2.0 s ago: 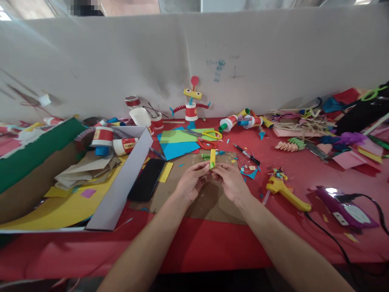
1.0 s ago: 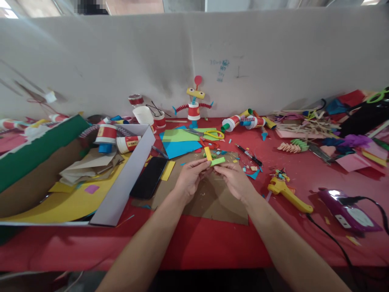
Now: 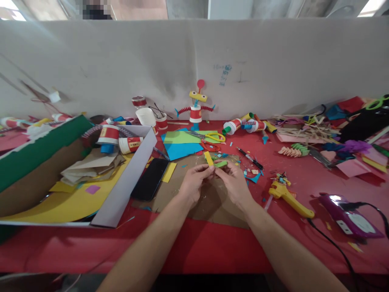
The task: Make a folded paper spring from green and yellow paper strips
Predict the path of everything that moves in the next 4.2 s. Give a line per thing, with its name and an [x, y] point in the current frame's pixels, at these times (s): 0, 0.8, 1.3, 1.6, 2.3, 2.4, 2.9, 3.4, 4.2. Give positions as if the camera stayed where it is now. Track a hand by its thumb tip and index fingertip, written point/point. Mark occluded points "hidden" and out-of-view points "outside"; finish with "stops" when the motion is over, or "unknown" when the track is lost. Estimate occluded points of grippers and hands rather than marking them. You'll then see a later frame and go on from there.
left hand: [216, 167]/[216, 168] [216, 166]/[215, 168] [214, 165]/[214, 162] [211, 165]/[214, 161] [210, 170]/[217, 165] [209, 171]/[217, 166] [214, 169]/[215, 167] [214, 168]/[215, 169] [214, 165]/[216, 167]

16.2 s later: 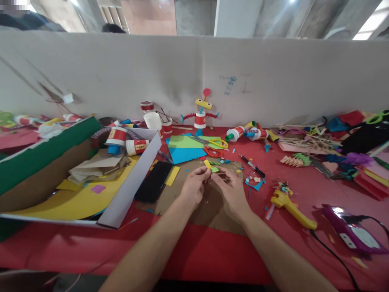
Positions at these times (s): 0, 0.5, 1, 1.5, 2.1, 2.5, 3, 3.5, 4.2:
green and yellow folded paper strips: [212, 169] [216, 169] [218, 171] [218, 171] [215, 169] [219, 169] stops
left hand: [215, 169]/[212, 169] [218, 172]/[215, 169] [219, 174]/[218, 171] [220, 174]/[220, 170] [215, 171]/[212, 172] [216, 174]/[215, 172] stops
right hand: [215, 175]/[214, 167] [218, 173]/[215, 167] [220, 173]/[217, 169] [220, 172]/[216, 171] [218, 174]/[217, 168] [222, 171]/[221, 168] [221, 173]/[221, 172] [220, 176]/[219, 173] [218, 176]/[215, 168]

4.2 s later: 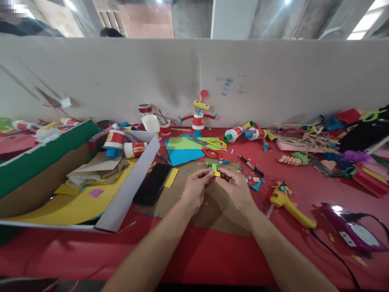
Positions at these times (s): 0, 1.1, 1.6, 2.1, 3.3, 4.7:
left hand: [217, 172]/[214, 171] [217, 174]/[214, 171] [215, 175]/[215, 174] [214, 179]/[216, 180] [220, 174]/[220, 173] [218, 173]/[218, 173]

